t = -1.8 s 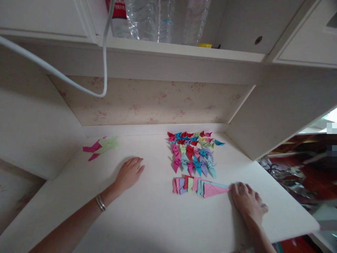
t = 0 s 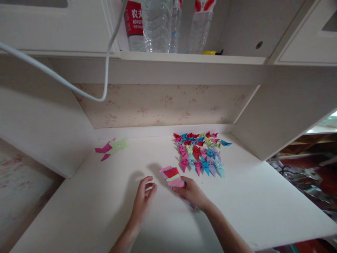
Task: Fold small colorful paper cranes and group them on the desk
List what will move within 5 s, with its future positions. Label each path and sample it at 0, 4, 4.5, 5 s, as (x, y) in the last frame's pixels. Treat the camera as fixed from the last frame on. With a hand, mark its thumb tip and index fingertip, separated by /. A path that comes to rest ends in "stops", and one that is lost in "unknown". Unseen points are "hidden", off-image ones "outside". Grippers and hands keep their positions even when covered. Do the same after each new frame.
stack of colorful folded papers: (174, 179) (131, 147) (113, 149) (111, 149)
left hand: (156, 185)/(154, 179) (128, 149)/(126, 153) unknown
right hand: (174, 189)/(173, 186) (169, 182)/(168, 184) stops

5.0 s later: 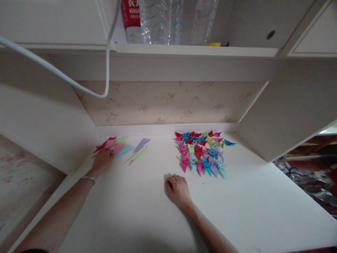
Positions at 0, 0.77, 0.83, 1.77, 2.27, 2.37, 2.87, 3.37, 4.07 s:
light blue folded paper: (124, 150) (134, 150) (135, 149) (126, 145) hidden hidden hidden hidden hidden
light green folded paper: (138, 154) (138, 154) (138, 154) (143, 150) (115, 152) (113, 153) (116, 152) stops
purple folded paper: (142, 144) (142, 144) (142, 144) (154, 140) (137, 139) stops
pink folded paper: (132, 162) hidden hidden (147, 153) (131, 154) (129, 154) stops
bunch of blue and lavender paper cranes: (214, 167) (214, 167) (214, 167) (214, 167) (214, 167) (214, 167) (214, 167) (213, 167) (197, 167)
left hand: (117, 154)/(118, 153) (144, 159)/(144, 152) (144, 158)/(144, 151) (150, 152)/(151, 147) (134, 146)/(131, 146) (131, 147)/(129, 146) (138, 171)/(138, 166) (140, 207)/(141, 194) (140, 207)/(141, 194)
right hand: (168, 182)/(168, 184) (168, 183)/(168, 184) (168, 183)/(167, 184) (168, 182)/(168, 183) (168, 181)/(168, 183) (168, 182)/(168, 183) (170, 186)/(168, 188) (211, 168)/(213, 161) (197, 171)/(192, 165)

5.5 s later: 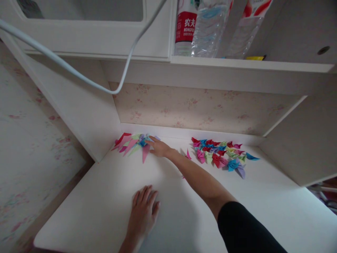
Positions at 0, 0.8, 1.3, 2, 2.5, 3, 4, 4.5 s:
bunch of pink and pale blue paper cranes: (186, 160) (186, 160) (190, 160) (164, 152) (130, 145) (126, 147) stops
bunch of blue, pink and purple paper cranes: (233, 165) (233, 165) (233, 165) (233, 165) (233, 165) (233, 165) (228, 161) (206, 163)
left hand: (156, 202)/(158, 192) (190, 182)/(190, 168) (195, 170)/(194, 164) (169, 156)/(169, 154) (148, 148)/(146, 139) (172, 167)/(172, 160) stops
right hand: (151, 151)/(146, 142) (212, 193)/(209, 195) (210, 192)/(206, 194) (209, 193)/(206, 196) (209, 194)/(206, 196) (209, 194)/(206, 196) (223, 157)/(224, 153) (205, 162)/(203, 155)

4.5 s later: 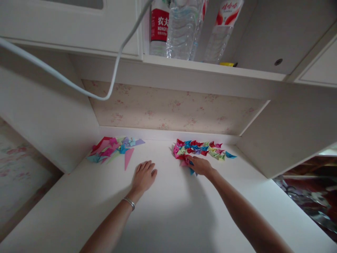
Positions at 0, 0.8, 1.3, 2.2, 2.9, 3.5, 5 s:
bunch of blue, pink and purple paper cranes: (190, 164) (169, 163) (136, 152) (121, 141) (121, 141) (121, 141) hidden
left hand: (155, 170)/(155, 164) (155, 171)/(155, 165) (155, 171)/(154, 164) (155, 170)/(156, 165) (185, 158)/(185, 146) (188, 153)/(186, 145) unknown
right hand: (189, 164)/(187, 157) (169, 159)/(168, 162) (133, 150)/(133, 151) (190, 173)/(187, 175) (207, 182)/(204, 190) (206, 182)/(203, 189) (203, 183)/(202, 188)

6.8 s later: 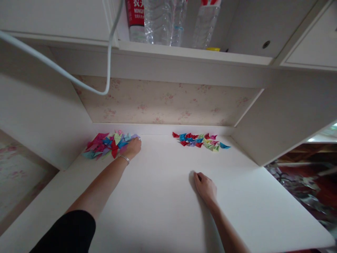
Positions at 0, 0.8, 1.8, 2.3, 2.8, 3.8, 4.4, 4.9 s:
bunch of blue, red and lavender paper cranes: (191, 141) (191, 141) (190, 139) (186, 138) (183, 142) (175, 152) (161, 144) (130, 136)
left hand: (144, 146)/(143, 142) (143, 154)/(147, 150) (125, 201)/(125, 191) (124, 201)/(125, 190) stops
right hand: (195, 173)/(195, 178) (196, 174)/(196, 180) (183, 145)/(191, 136) (180, 141)/(184, 134) (176, 145)/(181, 138) (177, 154)/(177, 150) (162, 144)/(165, 146) (128, 130)/(131, 130)

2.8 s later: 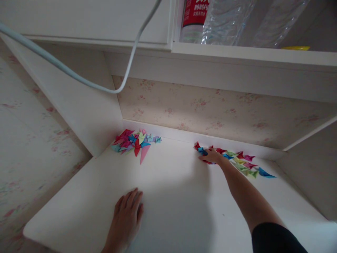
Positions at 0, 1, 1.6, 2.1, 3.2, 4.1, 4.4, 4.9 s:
bunch of blue, red and lavender paper cranes: (209, 155) (200, 166) (185, 154) (154, 139) (156, 144) stops
bunch of red and blue paper cranes: (201, 149) (201, 149) (201, 149) (201, 149) (201, 149) (208, 152) (207, 159) (163, 143)
left hand: (141, 205)/(143, 193) (141, 206)/(143, 194) (140, 205)/(143, 194) (139, 204)/(143, 193) (187, 183)/(189, 181) (212, 155)/(212, 154) (210, 161)/(210, 162) (165, 147)/(166, 146)
right hand: (200, 156)/(206, 150) (201, 169)/(201, 163) (185, 152)/(187, 156) (153, 131)/(156, 132) (211, 207)/(208, 205) stops

